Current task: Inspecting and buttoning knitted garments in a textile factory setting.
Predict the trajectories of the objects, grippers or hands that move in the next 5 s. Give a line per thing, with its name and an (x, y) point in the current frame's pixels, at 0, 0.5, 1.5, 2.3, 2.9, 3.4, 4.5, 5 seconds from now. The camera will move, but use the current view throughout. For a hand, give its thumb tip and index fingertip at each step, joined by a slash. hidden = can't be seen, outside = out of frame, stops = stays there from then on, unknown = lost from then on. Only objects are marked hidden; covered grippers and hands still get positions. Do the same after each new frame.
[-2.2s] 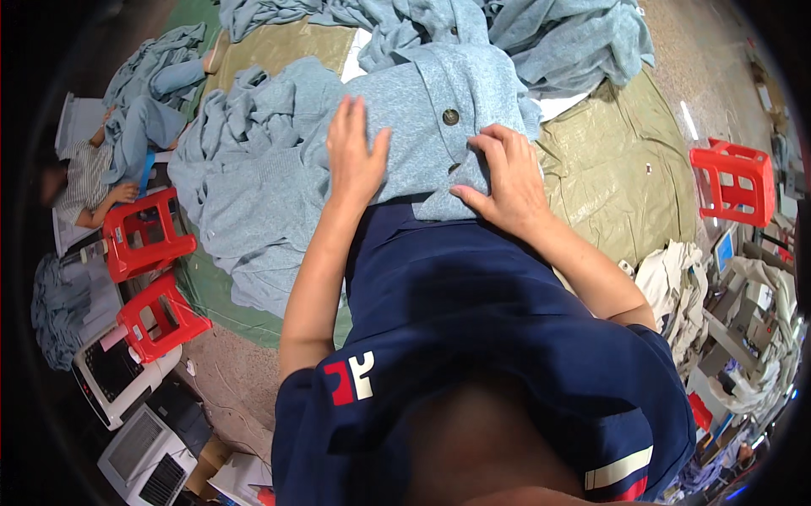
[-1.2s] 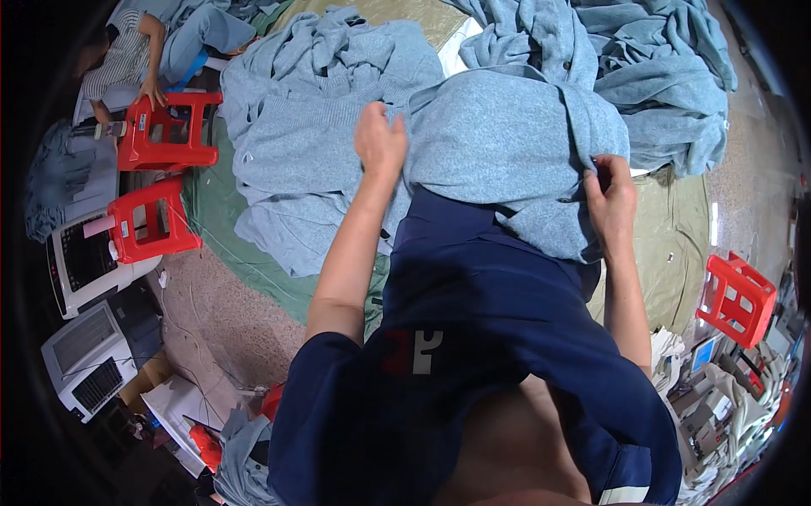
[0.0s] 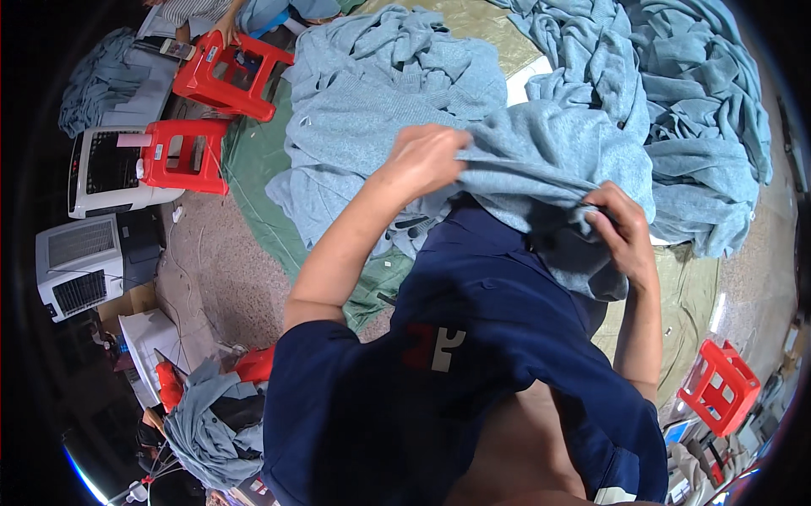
light blue knitted cardigan: (551, 171) (545, 175) (563, 184) (577, 167) (571, 178) (609, 210) (568, 212) (558, 210)
left hand: (451, 158)/(458, 149) (381, 155)/(382, 123) (492, 170)/(487, 171) (556, 175)/(554, 183) (490, 199)/(493, 183) (438, 30)/(505, 12) (571, 191)/(572, 169) (558, 138)/(547, 131)
right hand: (588, 215)/(589, 207) (610, 246)/(614, 232) (620, 204)/(621, 200) (579, 224)/(590, 201) (585, 228)/(588, 220) (709, 308)/(724, 304) (580, 189)/(588, 186) (621, 180)/(626, 154)

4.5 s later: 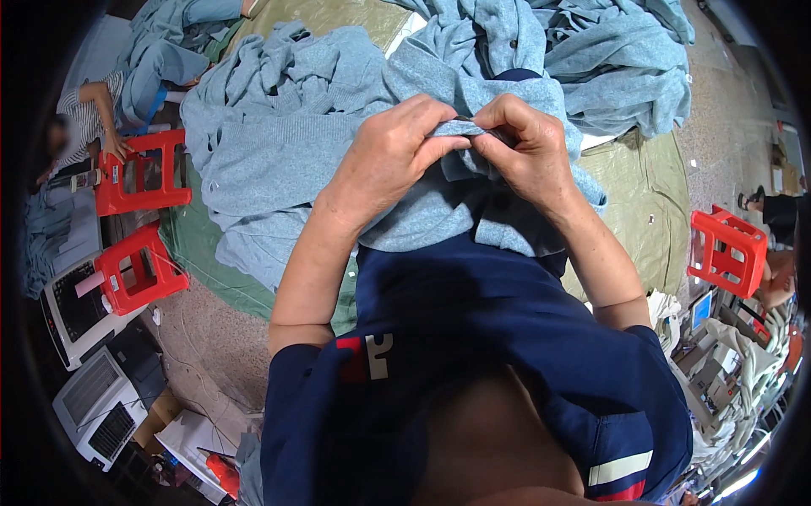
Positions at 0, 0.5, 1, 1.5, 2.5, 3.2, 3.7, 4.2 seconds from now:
light blue knitted cardigan: (469, 164) (465, 163) (446, 156) (447, 157) (536, 138) (529, 130) (521, 130) (497, 135)
left hand: (461, 142)/(451, 120) (435, 91)/(421, 90) (365, 139)/(363, 134) (390, 148)/(388, 136) (438, 117)/(441, 115) (407, 133)/(409, 110) (413, 129)/(408, 124) (383, 119)/(377, 113)
right hand: (473, 134)/(480, 126) (518, 103)/(508, 74) (499, 141)/(504, 127) (492, 149)/(505, 133) (444, 183)/(453, 166) (425, 140)/(428, 114) (434, 132)/(439, 119) (447, 137)/(452, 122)

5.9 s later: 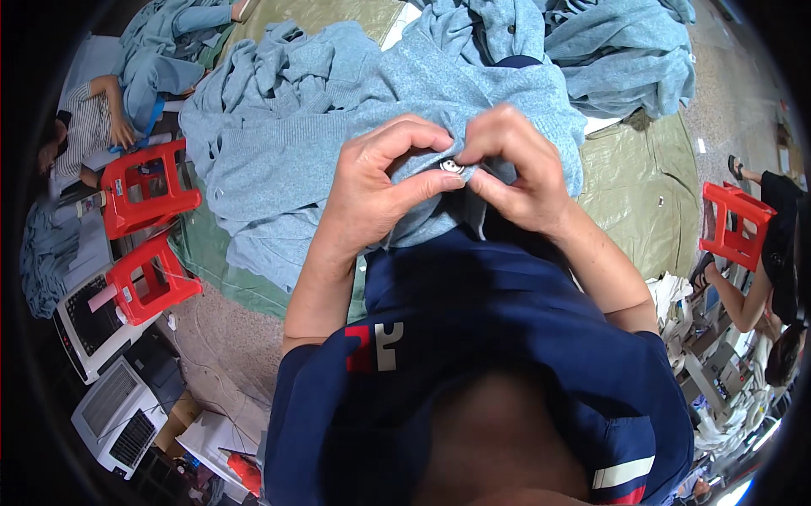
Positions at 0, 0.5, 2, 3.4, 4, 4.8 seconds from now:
light blue knitted cardigan: (463, 126) (458, 124) (436, 150) (461, 137) (489, 130) (450, 132)
left hand: (456, 179)/(445, 144) (446, 171)/(433, 155) (318, 130)/(325, 118) (462, 183)/(461, 158) (427, 199)/(417, 183) (431, 171)/(420, 155)
right hand: (474, 169)/(466, 151) (464, 163)/(475, 153) (472, 163)/(495, 141) (472, 185)/(481, 183) (432, 196)/(449, 177) (476, 156)/(445, 133)

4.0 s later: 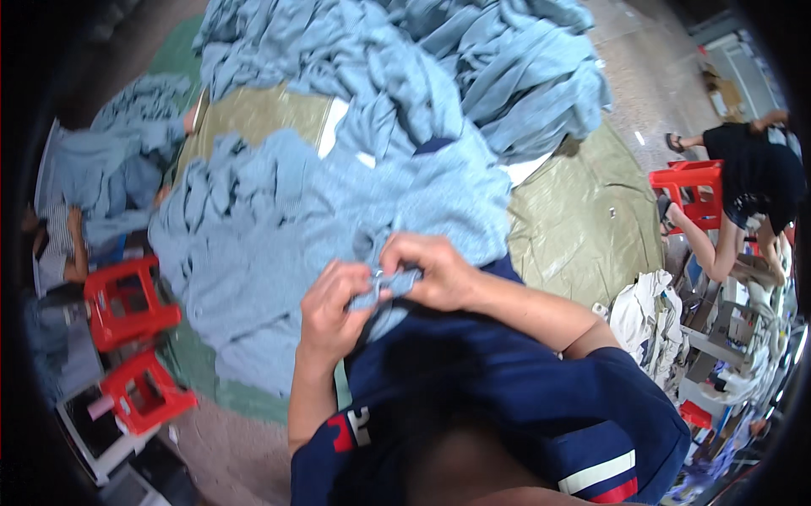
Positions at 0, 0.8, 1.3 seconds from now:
light blue knitted cardigan: (418, 221) (384, 233) hidden
left hand: (379, 297)/(365, 287) (377, 272)/(361, 262) (314, 276)/(298, 256)
right hand: (382, 294)/(393, 273) (413, 247)/(381, 235) unknown

